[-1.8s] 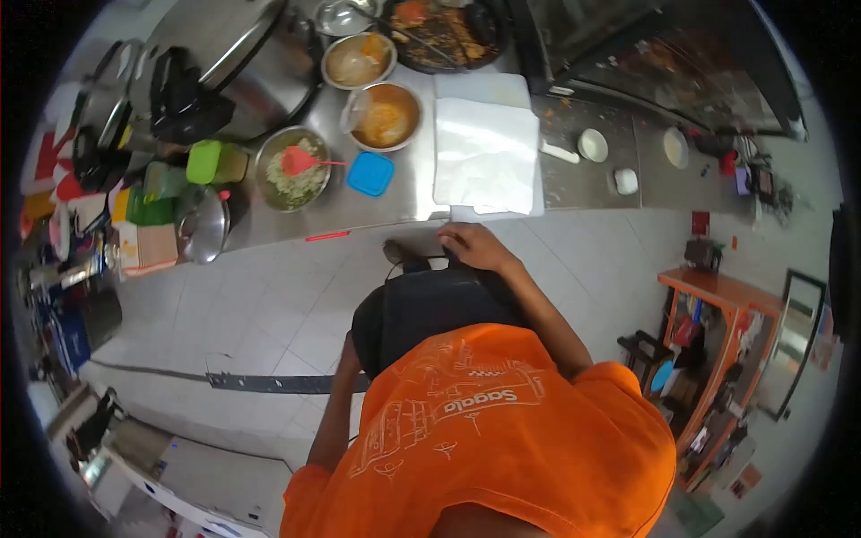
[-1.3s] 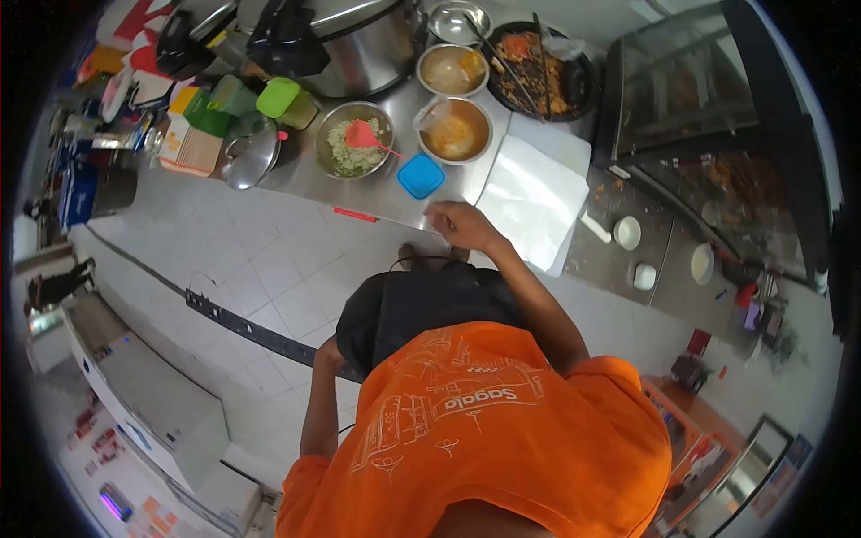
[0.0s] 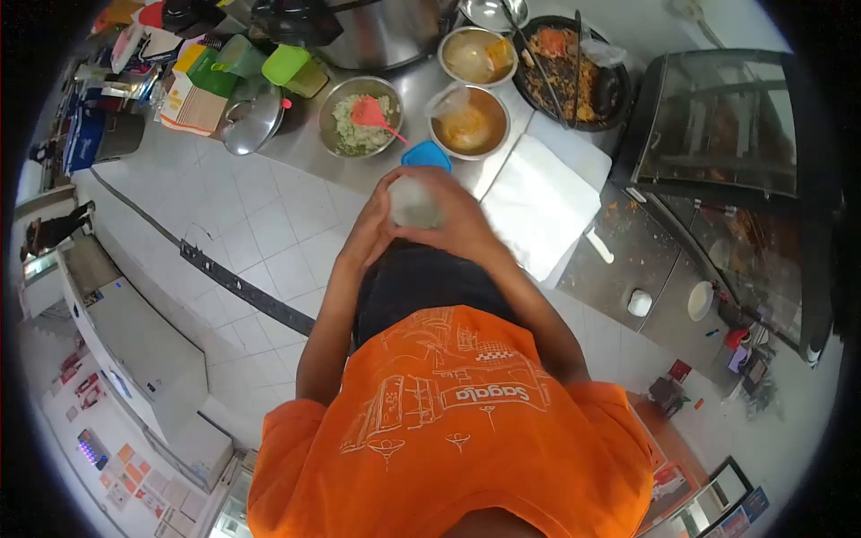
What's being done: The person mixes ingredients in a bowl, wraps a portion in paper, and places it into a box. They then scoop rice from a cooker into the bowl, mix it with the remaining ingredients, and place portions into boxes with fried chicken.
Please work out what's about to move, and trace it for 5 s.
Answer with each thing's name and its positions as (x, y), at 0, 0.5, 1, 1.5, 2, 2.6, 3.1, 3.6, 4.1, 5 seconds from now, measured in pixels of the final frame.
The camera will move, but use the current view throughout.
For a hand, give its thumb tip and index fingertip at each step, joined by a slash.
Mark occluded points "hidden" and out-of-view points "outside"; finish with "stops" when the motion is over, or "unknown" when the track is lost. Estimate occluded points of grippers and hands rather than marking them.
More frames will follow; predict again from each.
small white bowl: (416, 202) (313, 117) (332, 108) (317, 119) (324, 117) (329, 105) (318, 79) (365, 110) (352, 118) (319, 136)
red rice paddle: (374, 116) (374, 114) (365, 118) (383, 92) (384, 135) (382, 127) (400, 125) (356, 103) (352, 116) (377, 107)
left hand: (375, 187)/(403, 171) (305, 104)/(300, 107) (304, 96)/(296, 101) (304, 106)/(301, 107) (307, 107)/(312, 106) (318, 96)/(316, 93) (311, 71)/(300, 59) (332, 87)/(358, 85) (322, 98)/(343, 90) (291, 123)/(310, 112)
right hand: (403, 226)/(410, 168) (380, 128)/(390, 121) (370, 122)/(359, 111) (397, 97)/(402, 97) (368, 128)/(380, 130) (386, 121)/(390, 127) (400, 127)/(397, 128) (379, 128)/(364, 94) (369, 125)/(367, 120) (391, 126)/(384, 117)

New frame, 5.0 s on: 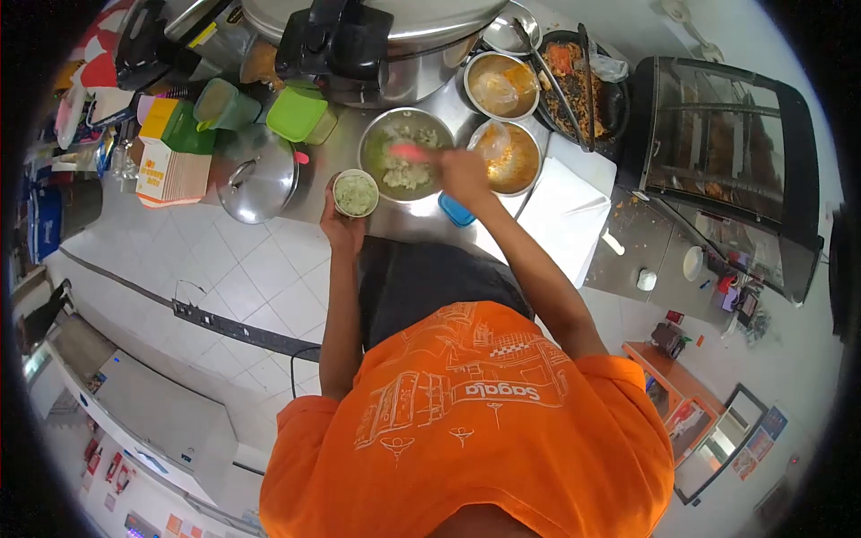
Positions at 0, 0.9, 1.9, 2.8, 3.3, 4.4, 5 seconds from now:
small white bowl: (355, 194) (386, 182) (417, 138) (401, 154) (382, 182) (587, 235) (422, 145)
red rice paddle: (413, 153) (441, 171) (419, 139) (410, 156) (442, 169) stops
steel mixing bowl of green rice: (406, 155) (435, 155) (432, 144) stops
left hand: (323, 186)/(340, 168) (363, 163)/(378, 153) (389, 121)/(410, 115) (384, 137)/(404, 127) (359, 169)/(381, 152) (596, 243)/(607, 231) (443, 152)/(438, 130)
right hand: (435, 174)/(422, 163) (440, 172)/(452, 167) (445, 180)/(436, 138) (445, 184)/(444, 179) (582, 205)/(597, 214) (587, 236)/(602, 229) (559, 286)/(571, 266)

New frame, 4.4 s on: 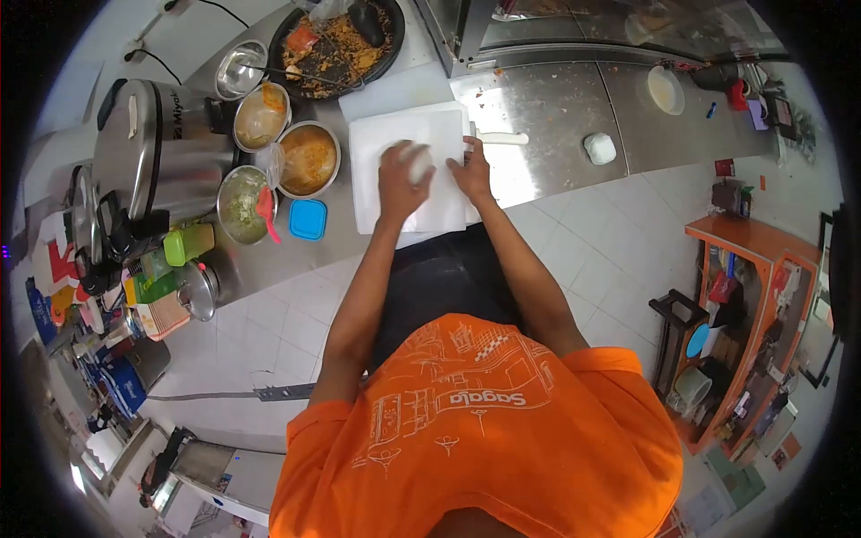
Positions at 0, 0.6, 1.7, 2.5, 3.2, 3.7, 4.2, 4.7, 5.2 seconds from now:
small white bowl: (418, 163) (246, 208) stops
left hand: (428, 164)/(425, 143) (253, 204)/(237, 194) (368, 217)/(370, 212) (372, 201)/(367, 198) (435, 195)/(426, 162) (422, 174)/(417, 150) (349, 185)/(353, 169) (396, 173)/(392, 163) (391, 181)/(390, 176)
right hand: (448, 157)/(465, 135) (431, 236)/(427, 207) (436, 217)/(435, 212) (443, 193)/(443, 187) (465, 182)/(465, 192) (427, 118)/(423, 111) (428, 182)/(418, 171) (439, 160)/(441, 149) (441, 174)/(433, 165)

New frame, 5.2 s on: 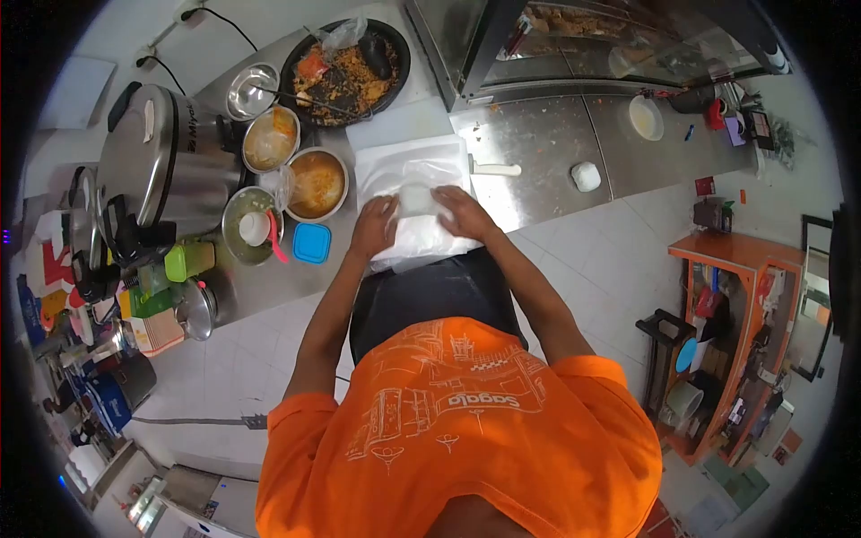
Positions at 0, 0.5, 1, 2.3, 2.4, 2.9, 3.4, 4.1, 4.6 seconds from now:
paper-wrapped rice portion: (417, 200) (415, 194) (408, 196) (382, 219) (383, 218) (438, 239) hidden hidden (366, 319)
stack of white wrapping paper: (416, 199) (416, 199) (416, 199) (406, 196) (403, 197) (412, 196) (413, 198) (409, 195) (431, 168)
left hand: (396, 208)/(395, 203) (391, 189)/(390, 175) (398, 206)/(401, 194) (387, 198)/(372, 197) (394, 201)/(375, 197) (454, 231)/(405, 211) (476, 223)/(416, 207) (474, 217)/(416, 204) (375, 314)/(349, 280)
right hand: (443, 203)/(436, 193) (439, 183)/(435, 172) (419, 183)/(413, 176) (419, 176)/(432, 174) (412, 176)/(423, 173) (458, 198)/(478, 180) (440, 195)/(461, 169) (433, 191)/(459, 171) (462, 173)/(476, 155)

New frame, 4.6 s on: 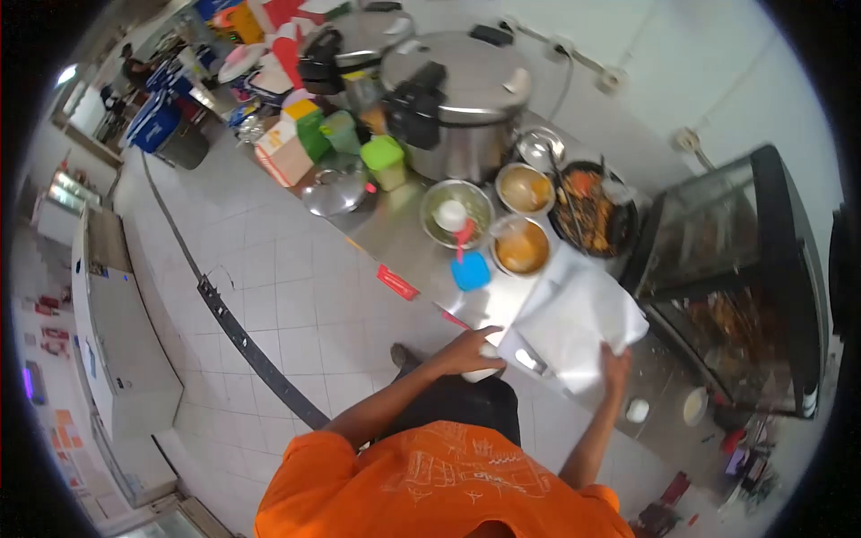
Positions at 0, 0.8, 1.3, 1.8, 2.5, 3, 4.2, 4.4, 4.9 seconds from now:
paper-wrapped rice portion: (484, 359) (257, 343) (227, 300) (219, 276) (339, 323) (516, 396) (664, 420) stops
stack of white wrapping paper: (581, 320) (269, 55) (314, 5) (322, 2) stops
paper-wrapped rice portion: (638, 410) (638, 410) (638, 410) (638, 410) (638, 410) (638, 410) (672, 431) stops
left hand: (503, 363)/(502, 326) (250, 320)/(252, 321) (224, 279)/(225, 285) (219, 257)/(218, 261) (359, 310)/(362, 308) (540, 385)/(538, 384) (672, 424)/(670, 408) (669, 429)/(674, 412) (661, 428)/(666, 418)
right hand: (604, 341)/(615, 339) (272, 27)/(299, 5) outside outside (439, 372)/(436, 371) (602, 402)/(610, 398) (671, 433)/(683, 427) (673, 439)/(684, 430) (794, 433)/(796, 425)

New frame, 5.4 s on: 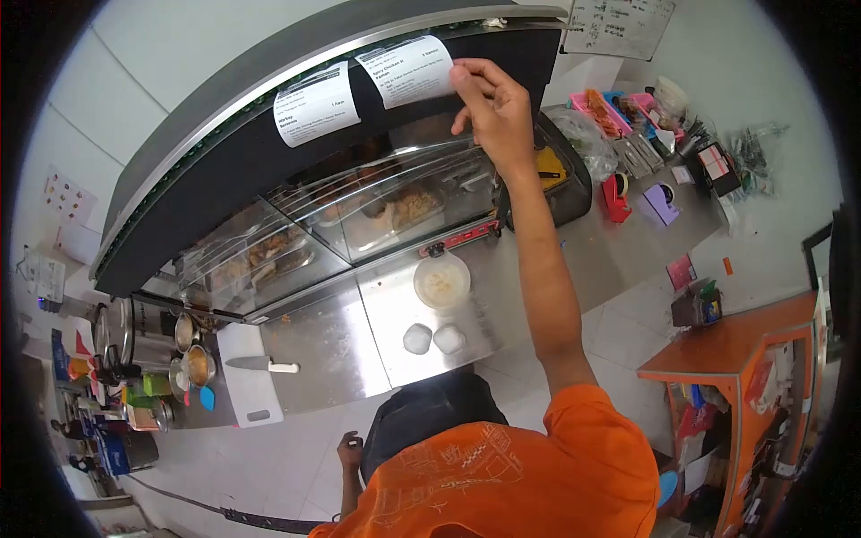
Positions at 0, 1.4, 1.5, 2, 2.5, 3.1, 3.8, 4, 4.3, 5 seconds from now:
stack of white wrapping paper: (86, 335) (86, 335) (86, 335) (86, 335) (86, 335) (99, 333) (107, 321) stops
red takeaway box: (78, 339) (78, 339) (78, 339) (78, 339) (78, 339) (78, 339) (79, 342) (81, 341) (79, 340) (77, 412)
left hand: (359, 436)/(356, 429) (308, 506)/(309, 505) (287, 500)/(287, 499) (263, 511)/(266, 511) (229, 515)/(232, 517) (137, 468)/(137, 466) (78, 362)/(76, 359) (78, 355)/(75, 353) (80, 352)/(74, 352) (82, 421)/(71, 412)
right hand: (459, 67)/(453, 65) (242, 438)/(243, 437) (231, 438)/(231, 438) (134, 426)/(134, 427) (76, 356)/(81, 349) (85, 341)/(93, 335) (79, 352)/(79, 345) (79, 349)/(80, 344) (77, 348)/(78, 343) (73, 412)/(75, 407)

